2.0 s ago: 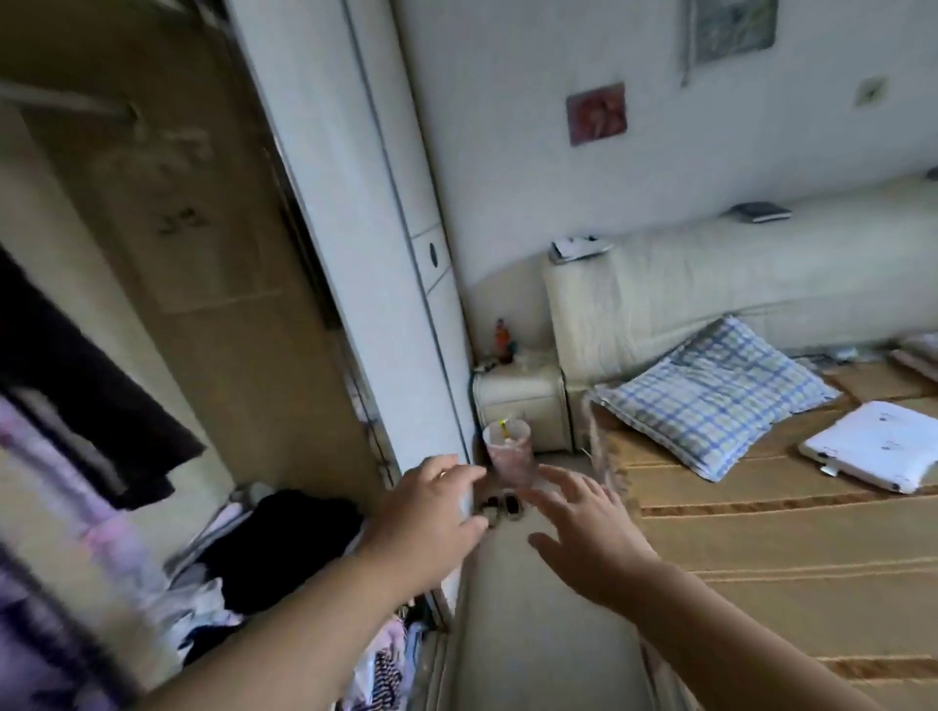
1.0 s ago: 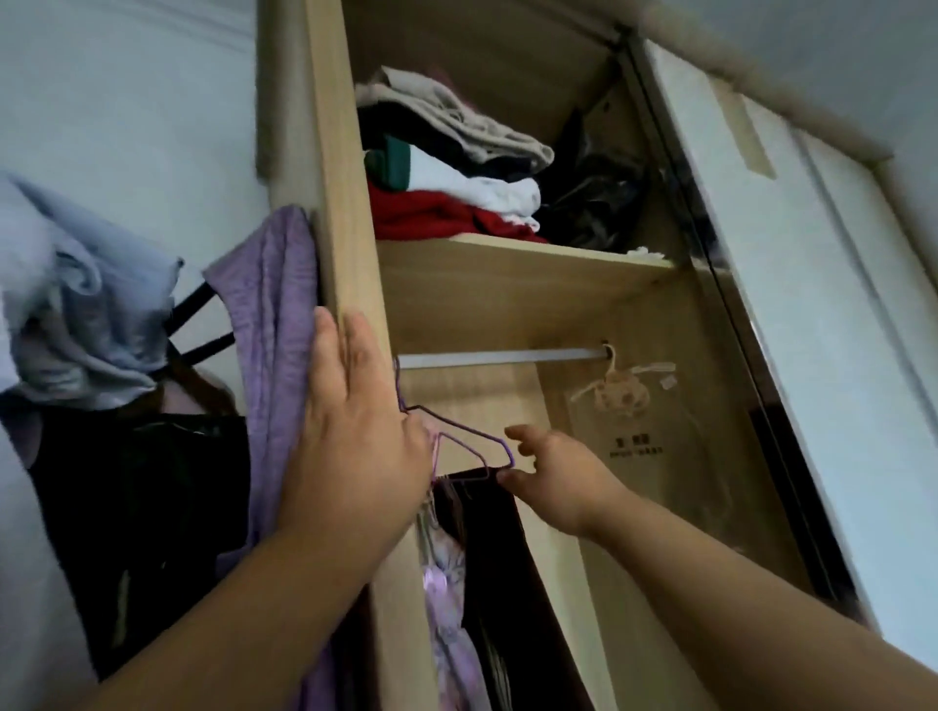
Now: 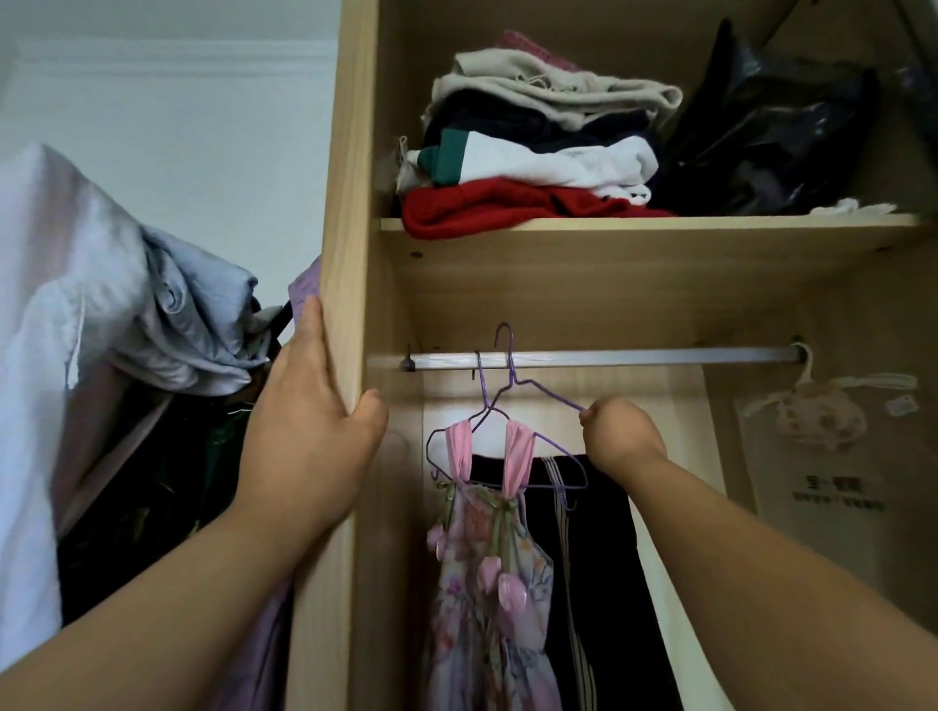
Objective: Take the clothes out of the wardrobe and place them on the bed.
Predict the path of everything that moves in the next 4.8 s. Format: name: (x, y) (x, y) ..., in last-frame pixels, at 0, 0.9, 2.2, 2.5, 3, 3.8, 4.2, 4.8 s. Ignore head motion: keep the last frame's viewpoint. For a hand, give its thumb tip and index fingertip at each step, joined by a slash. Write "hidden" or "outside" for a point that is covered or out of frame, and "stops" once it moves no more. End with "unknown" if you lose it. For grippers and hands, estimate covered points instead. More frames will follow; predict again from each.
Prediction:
dark striped shorts on purple hanger: (594, 586) outside hidden hidden hidden hidden hidden hidden
left hand: (383, 384)/(311, 287) outside/(758, 633) unknown
right hand: (592, 418)/(588, 427) outside unknown

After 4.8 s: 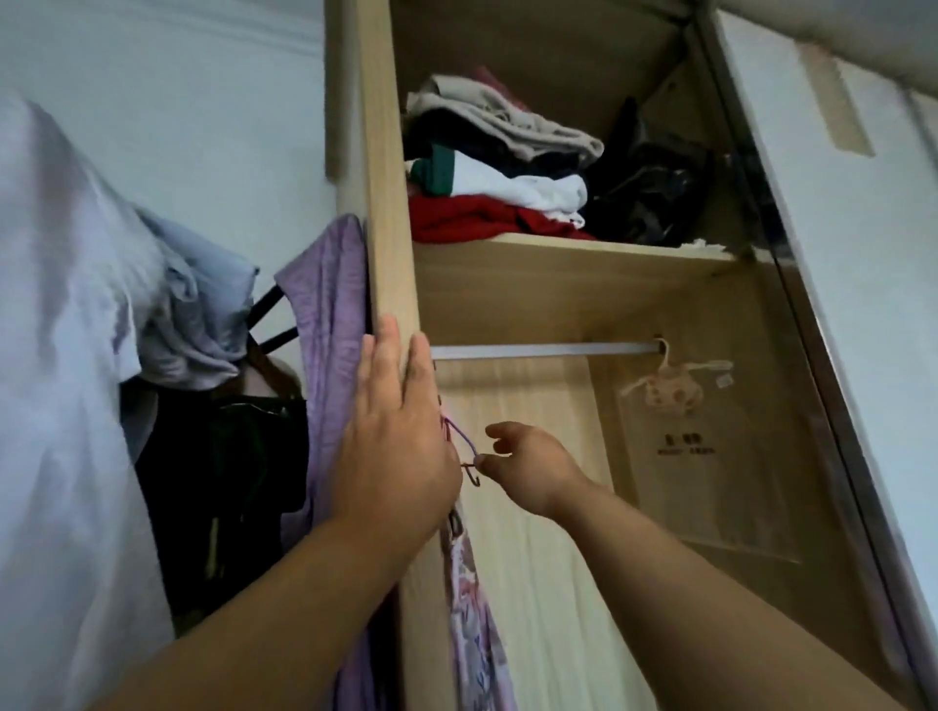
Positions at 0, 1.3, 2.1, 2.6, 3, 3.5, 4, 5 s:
pink floral dress on hanger: (476, 623) (480, 514) outside hidden hidden hidden hidden hidden
left hand: (432, 418)/(410, 317) (432, 418)/(368, 312) outside/(793, 623) unknown
right hand: (473, 455)/(486, 426) (515, 371)/(516, 378) outside unknown

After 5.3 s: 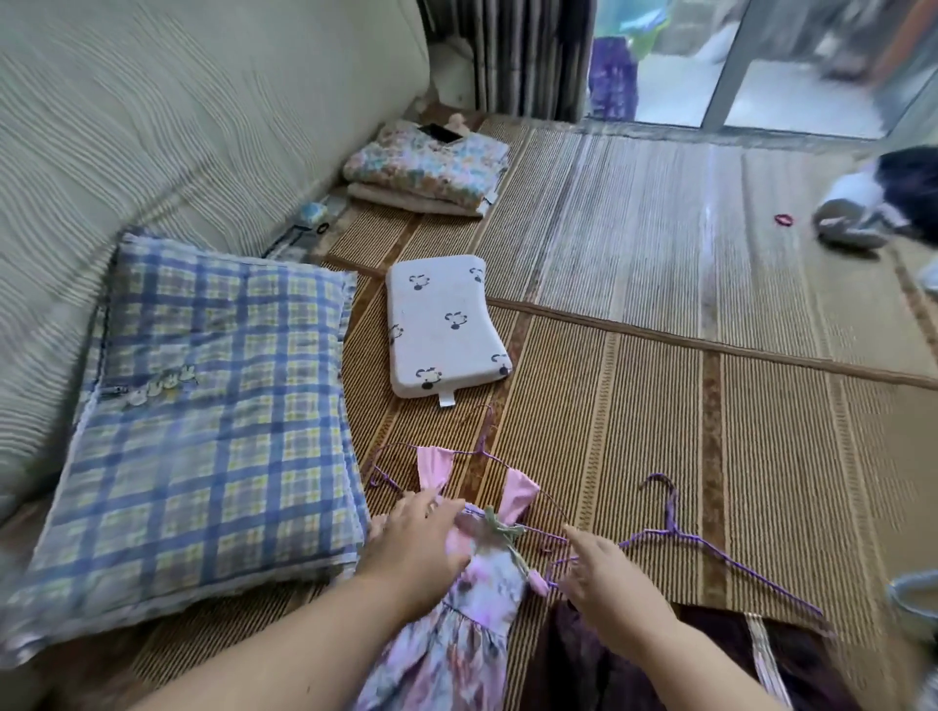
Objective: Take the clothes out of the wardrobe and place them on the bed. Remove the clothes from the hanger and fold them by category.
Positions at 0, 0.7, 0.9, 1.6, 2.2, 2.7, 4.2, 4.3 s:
pale green dress with yellow collar on hanger: hidden outside outside outside outside outside (424, 639) (434, 624)
left hand: (467, 541)/(461, 487) outside unknown
right hand: (555, 567)/(563, 511) outside unknown

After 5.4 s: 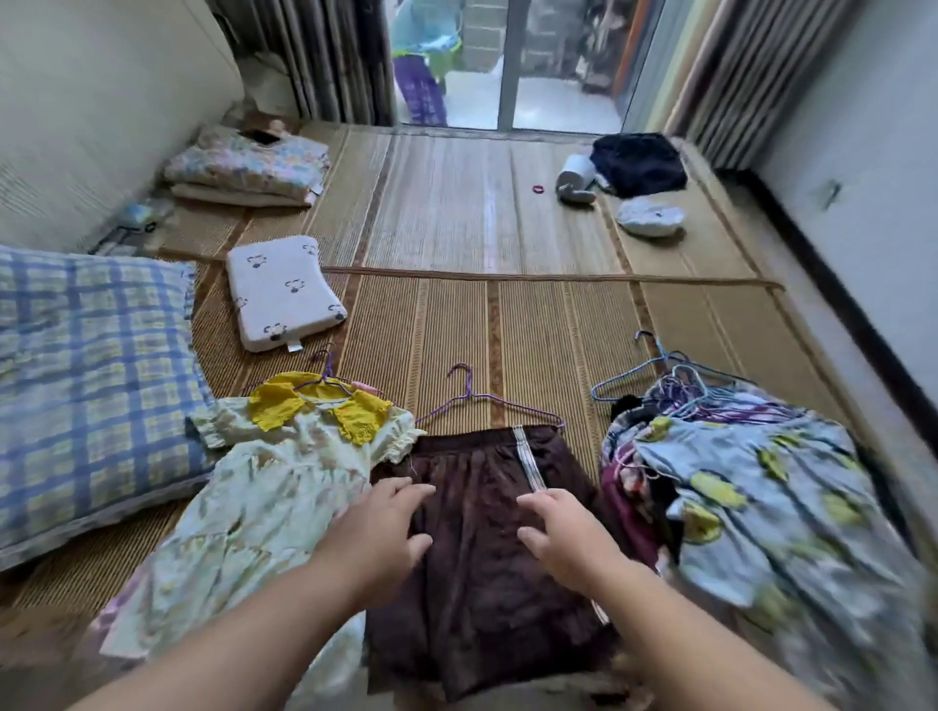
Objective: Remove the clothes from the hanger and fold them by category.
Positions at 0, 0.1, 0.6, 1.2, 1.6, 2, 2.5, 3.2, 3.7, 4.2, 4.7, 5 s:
light blue Garfield shorts on teal hanger: (784, 520) (784, 520) (784, 520) (784, 520) (768, 509) (806, 540) (634, 614) outside outside (104, 486) (122, 490) (105, 488)
left hand: (433, 527)/(436, 474) (499, 566)/(503, 506) (734, 507)/(725, 466) (721, 460)/(705, 435) (718, 436)/(709, 400) (698, 455)/(714, 465) (454, 558)/(480, 566) unknown
right hand: (515, 528)/(514, 496) (597, 570)/(593, 533) (870, 520)/(865, 482) (836, 443)/(812, 402) (842, 453)/(816, 410) (848, 444)/(878, 453) (685, 462)/(672, 460) outside outside (85, 337)/(91, 347) (73, 385)/(75, 357) (69, 424)/(60, 386)

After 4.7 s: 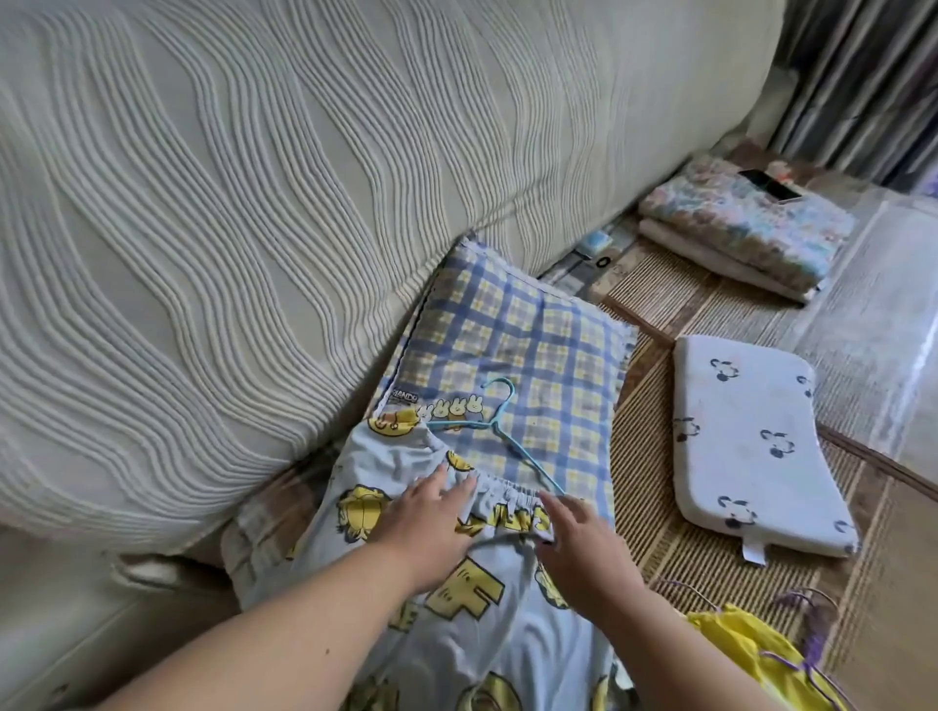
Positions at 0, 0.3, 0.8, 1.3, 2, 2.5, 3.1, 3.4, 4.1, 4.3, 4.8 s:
light blue Garfield shorts on teal hanger: (462, 586) (447, 563) stops
left hand: (468, 526)/(471, 464) outside/(511, 612) unknown
right hand: (532, 537)/(540, 482) outside/(574, 632) unknown

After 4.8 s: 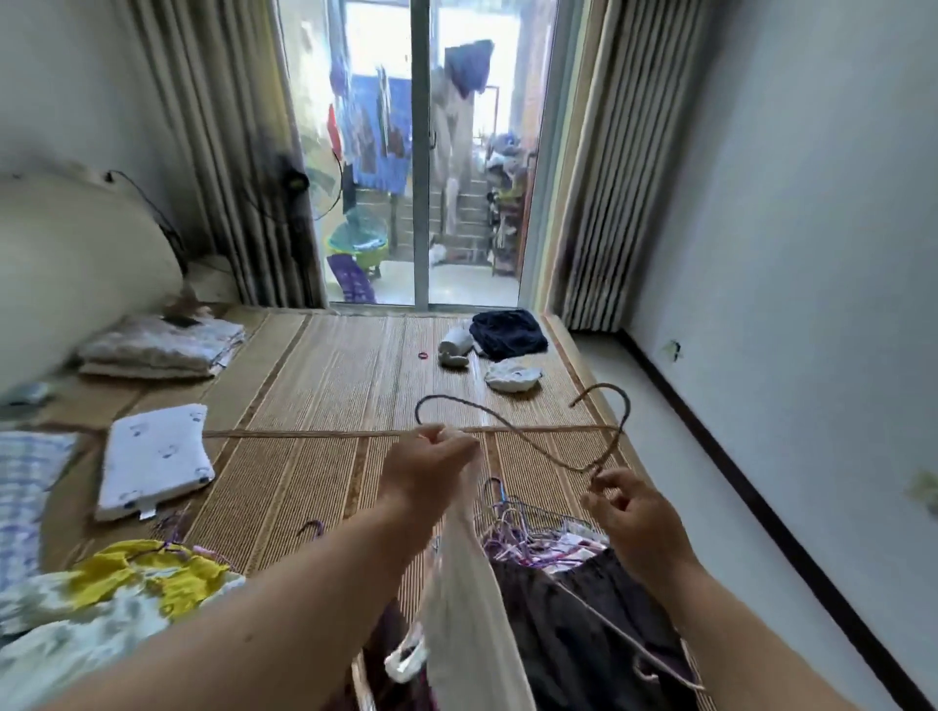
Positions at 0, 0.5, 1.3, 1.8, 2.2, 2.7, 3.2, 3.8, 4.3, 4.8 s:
white tank top: (469, 616) (202, 588) (221, 507) (310, 509) (286, 549) (305, 549) (325, 557) (378, 546) (346, 585) (286, 613)
pink wire hanger: (572, 506) (464, 433) (386, 326) (383, 238) (311, 248) (273, 319) (291, 350) (318, 386) (335, 372) (339, 402)
left hand: (472, 443)/(466, 458) (228, 372)/(225, 362) (250, 237)/(238, 274) (237, 196)/(247, 227) (150, 203)/(165, 225) (93, 312)/(117, 321) (124, 347)/(148, 367) (155, 387)/(174, 408) (189, 377)/(212, 394) (141, 361)/(157, 377)
right hand: (581, 490)/(588, 487) (489, 385)/(466, 423) (328, 252)/(345, 287) (308, 442)/(309, 383) (377, 524)/(401, 530) (549, 432)/(537, 465) (527, 365)/(500, 376) (542, 319)/(523, 310) (448, 322)/(444, 323) (440, 398)/(421, 396)

